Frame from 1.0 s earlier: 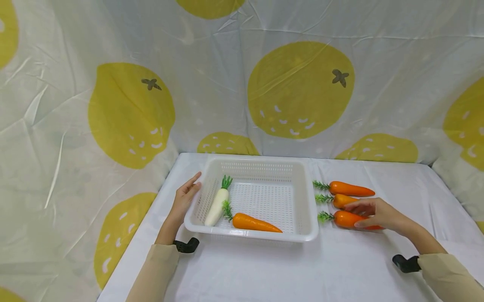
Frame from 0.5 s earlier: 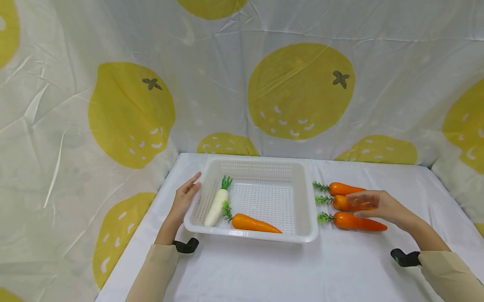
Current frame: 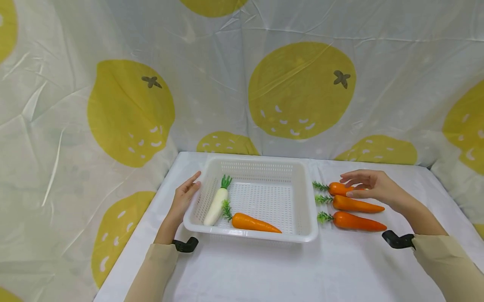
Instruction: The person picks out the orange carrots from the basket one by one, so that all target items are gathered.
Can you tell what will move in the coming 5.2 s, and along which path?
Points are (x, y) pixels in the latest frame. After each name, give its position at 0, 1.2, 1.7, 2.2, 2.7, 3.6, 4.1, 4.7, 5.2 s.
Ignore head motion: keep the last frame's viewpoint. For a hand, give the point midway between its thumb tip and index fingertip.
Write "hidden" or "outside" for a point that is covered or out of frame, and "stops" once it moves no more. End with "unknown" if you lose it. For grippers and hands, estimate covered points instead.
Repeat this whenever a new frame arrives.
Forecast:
right hand: (340, 186) (277, 165) (250, 173) (237, 190) (235, 204) (238, 221) (238, 225) (235, 225) (234, 223)

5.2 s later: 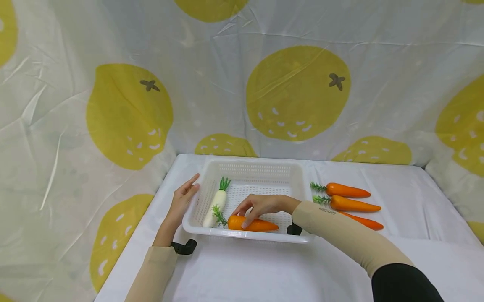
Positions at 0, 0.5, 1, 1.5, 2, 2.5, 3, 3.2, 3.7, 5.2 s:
orange carrot with green leaves: (249, 224) (250, 212) (270, 191) (289, 192) (313, 195) (341, 206) (358, 225) (362, 232) (362, 241) (354, 240)
right hand: (233, 224) (234, 211) (254, 191) (273, 190) (298, 194) (326, 203) (345, 221) (348, 228) (347, 237) (345, 237)

